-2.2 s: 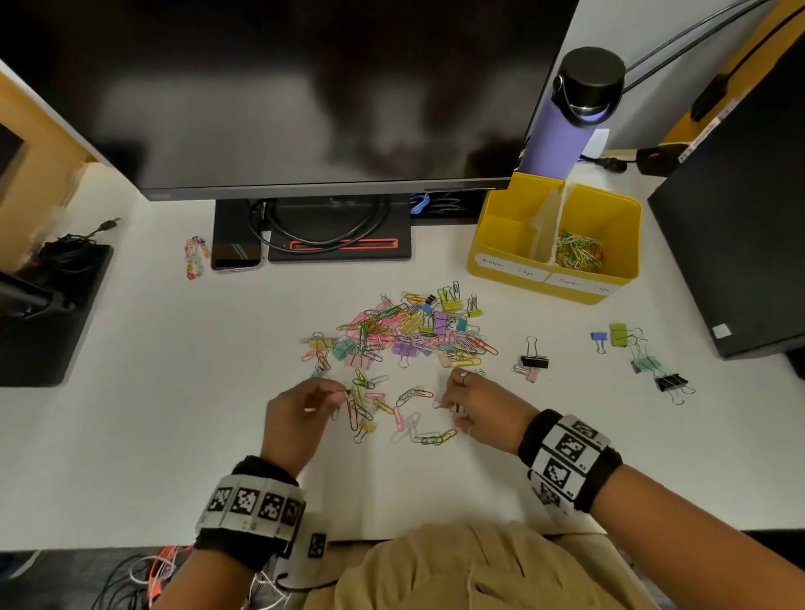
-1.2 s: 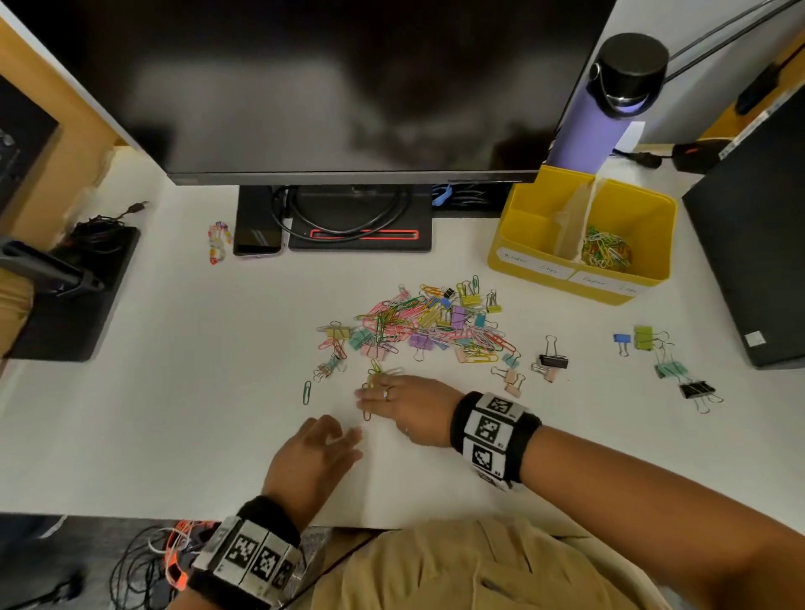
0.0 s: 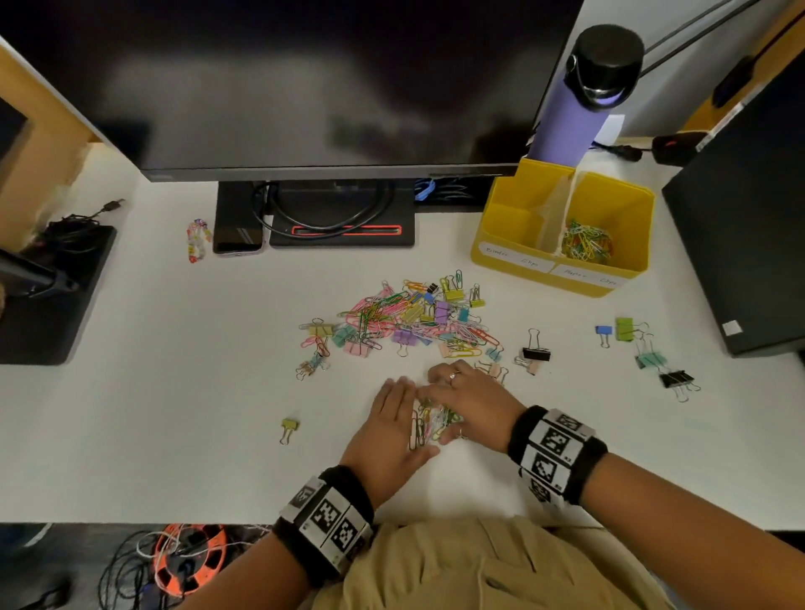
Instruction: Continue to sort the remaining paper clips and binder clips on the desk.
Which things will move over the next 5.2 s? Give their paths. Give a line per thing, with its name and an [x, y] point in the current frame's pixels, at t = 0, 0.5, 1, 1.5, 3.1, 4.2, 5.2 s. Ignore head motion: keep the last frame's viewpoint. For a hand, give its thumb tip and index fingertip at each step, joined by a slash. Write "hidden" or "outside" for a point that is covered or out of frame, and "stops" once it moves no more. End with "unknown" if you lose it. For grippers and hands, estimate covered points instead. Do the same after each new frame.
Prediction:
bunch of colored paper clips: [430, 421] [475, 381] [602, 246] [595, 244] hidden hidden hidden
left hand: [444, 442]/[411, 375] [458, 467]/[435, 424] [463, 459]/[462, 415] [436, 466]/[456, 429] [415, 460]/[376, 444] [623, 204]/[614, 208] [438, 376]/[430, 376]
right hand: [439, 432]/[417, 388] [505, 384]/[470, 369] [606, 257]/[592, 257] [597, 236]/[597, 256] [483, 401]/[460, 411] [640, 210]/[630, 211] [576, 398]/[549, 389]

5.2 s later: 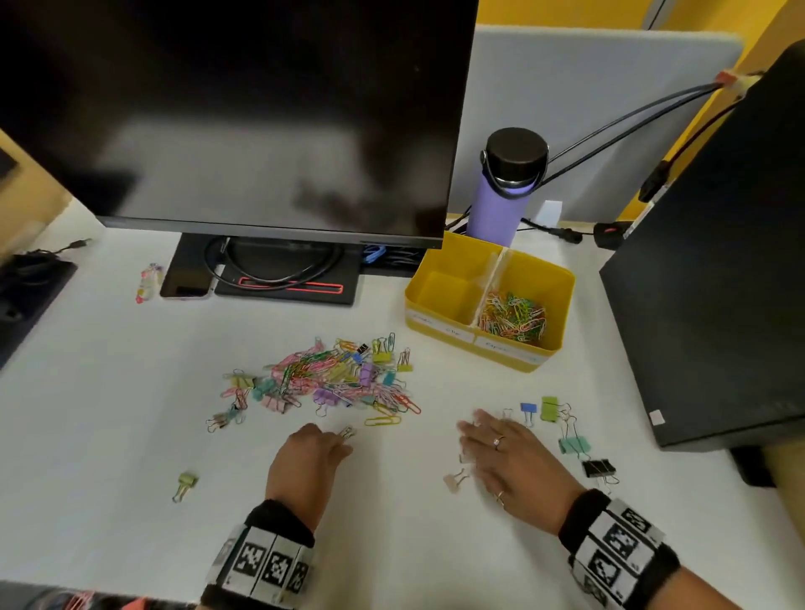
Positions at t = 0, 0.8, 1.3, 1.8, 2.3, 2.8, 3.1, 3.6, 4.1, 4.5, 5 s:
purple binder clip: [366, 374] [366, 374] [366, 374] [366, 374] [363, 377] [427, 378] [433, 380] [444, 383] [456, 386] stops
bunch of mostly pink paper clips: hidden hidden hidden hidden hidden hidden hidden hidden hidden [302, 382] [328, 387]
left hand: [347, 442]/[343, 441] [315, 443]/[316, 440] [386, 416]/[373, 407] [333, 424]/[326, 414] [346, 415]/[343, 406] [339, 373]/[339, 373] [346, 380]/[341, 364] [302, 420]/[317, 384] [290, 456]/[296, 442] [300, 530]/[328, 473] [286, 485]/[299, 458]
right hand: [486, 479]/[464, 467] [409, 455]/[410, 411] [471, 425]/[442, 406] [506, 328]/[502, 330] [375, 379]/[360, 373] [428, 385]/[421, 378] [422, 377]/[412, 368] [394, 361]/[375, 342] [403, 394]/[367, 378] [410, 443]/[384, 420] [350, 427]/[331, 417]

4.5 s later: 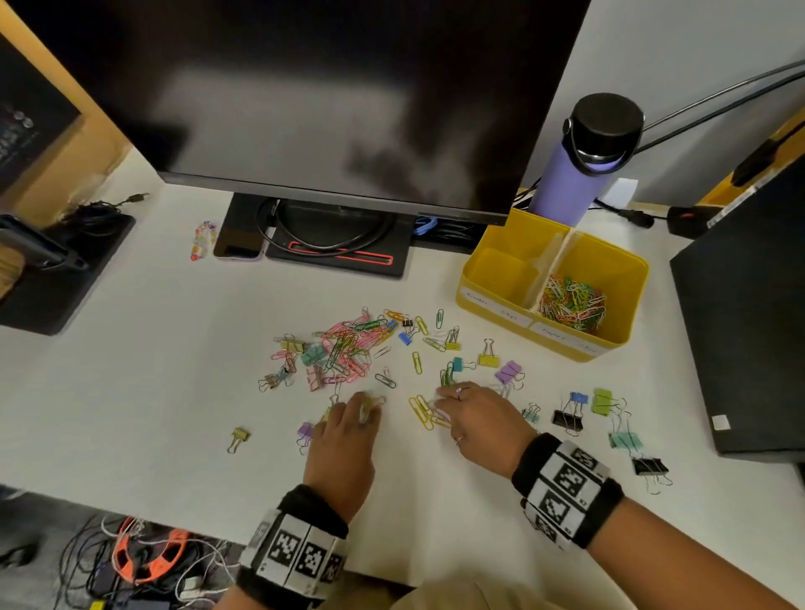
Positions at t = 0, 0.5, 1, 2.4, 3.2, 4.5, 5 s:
bunch of mostly pink paper clips: [352, 352] [376, 359] [416, 413] [454, 426] [610, 273] hidden hidden
bunch of yellow, pink and green paper clips: hidden hidden hidden hidden hidden [466, 433] [447, 445]
left hand: [346, 492]/[373, 442] [333, 449]/[345, 424] [364, 473]/[364, 430] [420, 420]/[423, 398] [604, 288]/[583, 275] [413, 450]/[407, 408] [431, 360]/[436, 319]
right hand: [457, 422]/[430, 396] [397, 400]/[377, 389] [453, 446]/[419, 415] [503, 433]/[477, 408] [618, 294]/[611, 278] [547, 494]/[541, 477] [463, 442]/[458, 413]

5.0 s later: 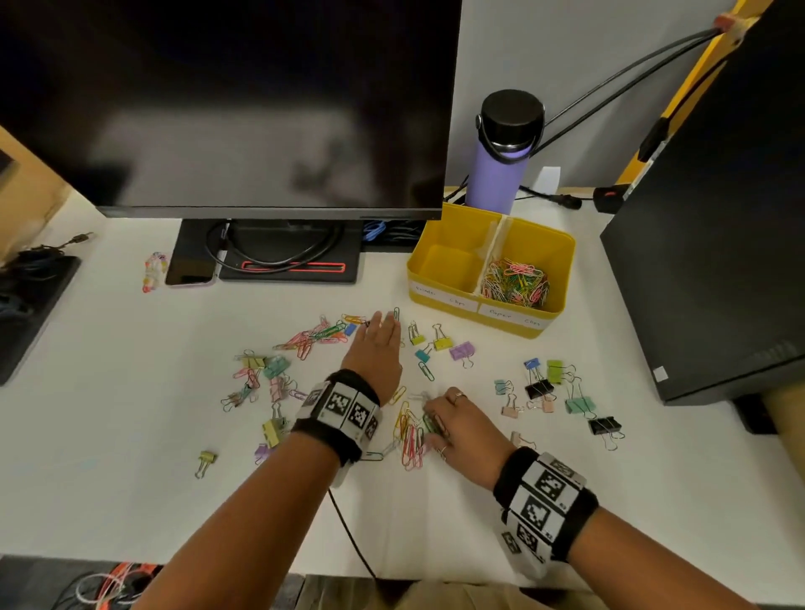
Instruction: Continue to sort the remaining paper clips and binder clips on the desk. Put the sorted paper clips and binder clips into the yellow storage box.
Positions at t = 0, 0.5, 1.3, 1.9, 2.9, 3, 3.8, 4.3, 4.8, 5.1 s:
bunch of yellow, pink and green paper clips: [414, 434] [413, 430] [414, 433] [416, 437] [491, 309] [513, 271] hidden hidden hidden hidden
small bunch of red and silver paper clips: hidden hidden hidden hidden hidden hidden hidden hidden [428, 425] [451, 404]
left hand: [390, 355]/[391, 316] [370, 433]/[380, 398] [367, 437]/[363, 405] [443, 471]/[395, 402] [449, 312]/[446, 312] [487, 272]/[482, 271] [424, 420]/[419, 417] [397, 470]/[391, 430] [366, 439]/[374, 437] [366, 434]/[380, 422]
right hand: [428, 428]/[422, 402] [397, 342]/[382, 306] [444, 430]/[411, 394] [439, 435]/[417, 411] [504, 310]/[502, 308] [528, 270]/[529, 261] [473, 437]/[468, 439] [430, 442]/[403, 392] [461, 417]/[434, 412] [462, 408]/[437, 397]

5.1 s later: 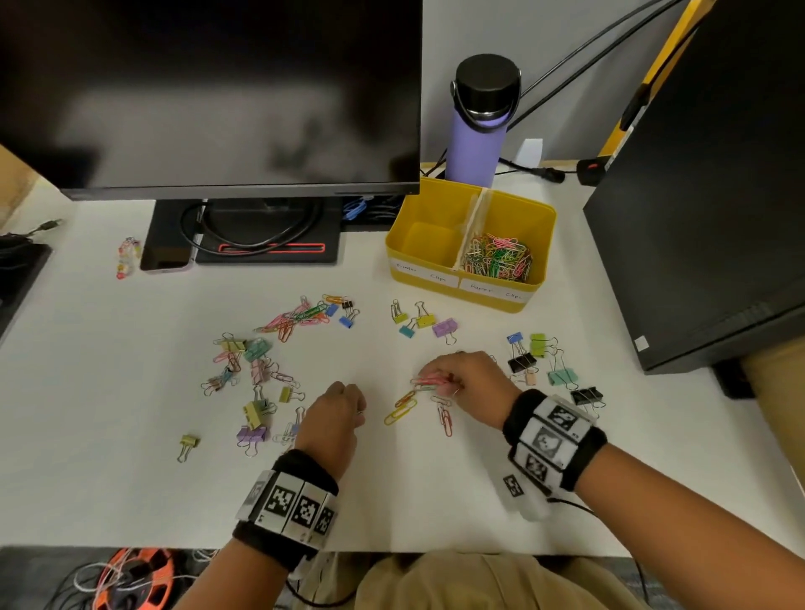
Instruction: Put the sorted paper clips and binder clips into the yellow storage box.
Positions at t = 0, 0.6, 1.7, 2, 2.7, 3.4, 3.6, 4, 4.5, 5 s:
small bunch of red and silver paper clips: [434, 381] [482, 375] [513, 394] [530, 385] [503, 401] [520, 379] [564, 397] [573, 444] [541, 460] hidden
small bunch of yellow paper clips: [400, 409] [400, 409] [399, 400] [402, 393] [432, 400] [456, 405] [455, 402] [404, 394] hidden hidden
left hand: [349, 414]/[363, 401] [398, 373]/[401, 385] [405, 397]/[395, 411] [411, 394]/[415, 396] [467, 404]/[428, 414] [450, 399]/[440, 393] [450, 398]/[443, 392] [410, 382]/[417, 376] [506, 373]/[487, 363] [477, 375]/[473, 363]
right hand: [445, 385]/[420, 375] [443, 375]/[470, 386] [483, 399]/[500, 400] [511, 393]/[496, 377] [490, 411]/[486, 404] [499, 389]/[515, 392] [554, 403]/[530, 380] [534, 449]/[557, 442] [551, 454]/[536, 457] [538, 433]/[534, 459]

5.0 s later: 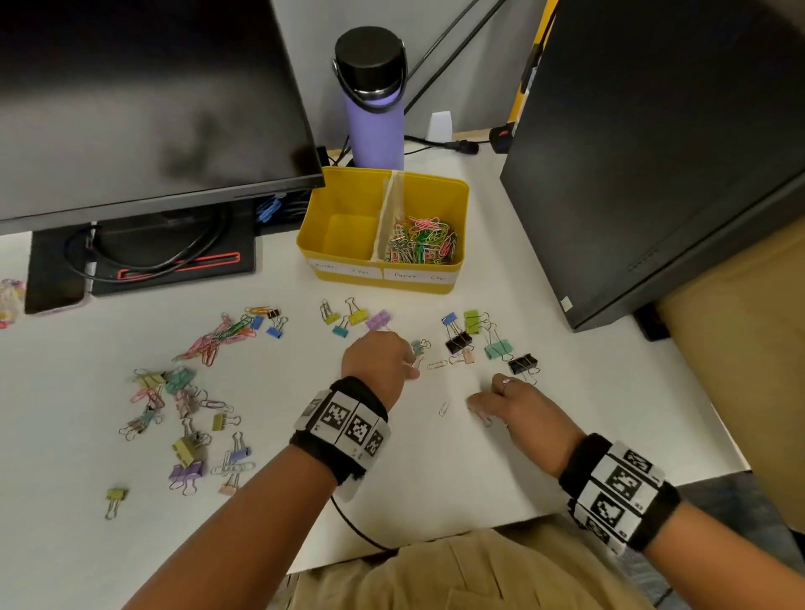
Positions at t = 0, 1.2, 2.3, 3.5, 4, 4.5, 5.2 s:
small blue binder clip: [275, 331] [275, 331] hidden [275, 364] hidden hidden hidden
left hand: [415, 364]/[411, 351] [382, 410]/[373, 402] [357, 191]/[375, 192] [176, 403]/[155, 367] [191, 410]/[184, 372] [179, 438]/[174, 407] [118, 398]/[131, 377]
right hand: [479, 410]/[478, 437] [447, 366]/[432, 355] [425, 230]/[411, 227] [308, 392]/[284, 373] [243, 404]/[209, 397] [245, 393]/[249, 384] [222, 400]/[208, 399]

